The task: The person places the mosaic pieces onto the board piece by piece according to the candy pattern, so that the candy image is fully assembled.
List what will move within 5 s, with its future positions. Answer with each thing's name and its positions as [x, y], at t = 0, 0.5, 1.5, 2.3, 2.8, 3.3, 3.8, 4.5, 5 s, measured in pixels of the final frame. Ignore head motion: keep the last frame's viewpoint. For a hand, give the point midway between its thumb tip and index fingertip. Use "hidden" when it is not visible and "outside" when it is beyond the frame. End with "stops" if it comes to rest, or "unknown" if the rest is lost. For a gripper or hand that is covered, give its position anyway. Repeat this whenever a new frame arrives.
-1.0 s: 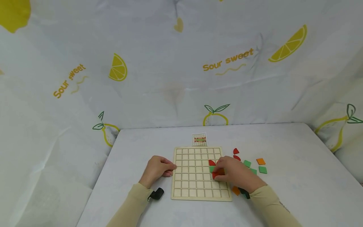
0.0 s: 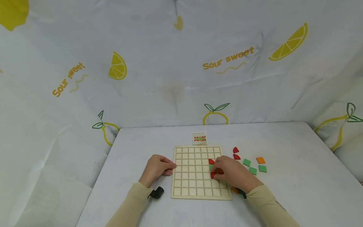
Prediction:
green square tile: [263, 168] [263, 168] [263, 168] [248, 162] [221, 159] [208, 165] [206, 168] stops
right hand: [217, 178] [228, 168] [268, 171] [253, 164] [226, 161] [213, 168] stops

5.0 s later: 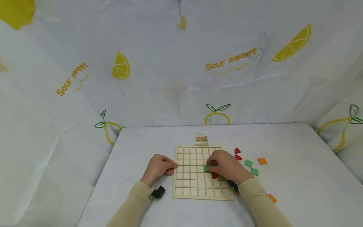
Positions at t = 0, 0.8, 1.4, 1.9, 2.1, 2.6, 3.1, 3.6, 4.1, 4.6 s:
green square tile: [254, 172] [254, 172] [255, 171] [254, 170] [248, 167] [222, 162] [204, 163] [201, 166] stops
right hand: [212, 169] [260, 172] [262, 175] [260, 173] [253, 170] [229, 163] [209, 165] [207, 168] stops

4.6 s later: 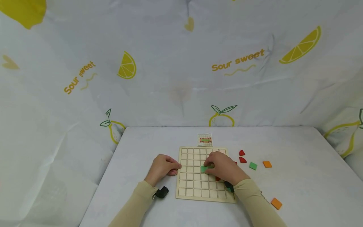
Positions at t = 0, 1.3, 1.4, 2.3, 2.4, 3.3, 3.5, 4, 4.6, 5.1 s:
green square tile: [253, 166] hidden hidden [253, 165] [253, 165] [230, 160] [218, 160] [201, 165] [198, 168] [197, 170]
right hand: [209, 171] [250, 164] [252, 165] [258, 169] [258, 169] [234, 163] [223, 162] [205, 167] [202, 169] [201, 171]

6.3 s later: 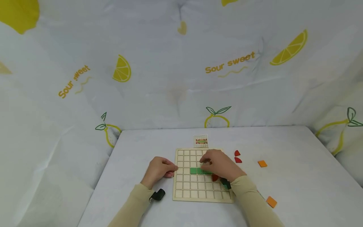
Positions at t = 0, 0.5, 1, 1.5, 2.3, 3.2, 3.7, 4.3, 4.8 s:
orange square tile: [262, 163] [262, 163] [262, 163] [262, 163] [263, 163] [240, 160] [211, 160] [207, 163] [206, 164]
right hand: [205, 166] [246, 159] [265, 162] [270, 165] [269, 166] [246, 163] [216, 161] [212, 164] [212, 165]

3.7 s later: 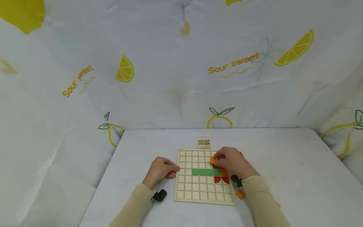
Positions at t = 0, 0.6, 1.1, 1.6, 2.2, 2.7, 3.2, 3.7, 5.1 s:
orange square tile: [278, 205] [278, 205] [278, 205] [278, 205] [278, 205] [275, 204] [276, 204] [260, 189] [211, 177]
right hand: [218, 163] [214, 165] [214, 166] [226, 167] [265, 191] [275, 206] [281, 207] [265, 193] [216, 181]

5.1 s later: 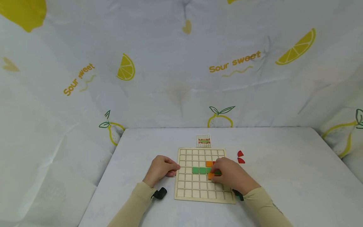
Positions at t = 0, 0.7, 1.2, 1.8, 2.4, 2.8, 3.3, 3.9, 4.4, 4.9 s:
orange square tile: [245, 182] [245, 182] [245, 182] [245, 182] [245, 182] [246, 182] [241, 175] [212, 163] [203, 162] [202, 163]
right hand: [216, 180] [216, 182] [215, 182] [245, 179] [251, 182] [251, 185] [246, 177] [218, 164] [208, 163] [207, 164]

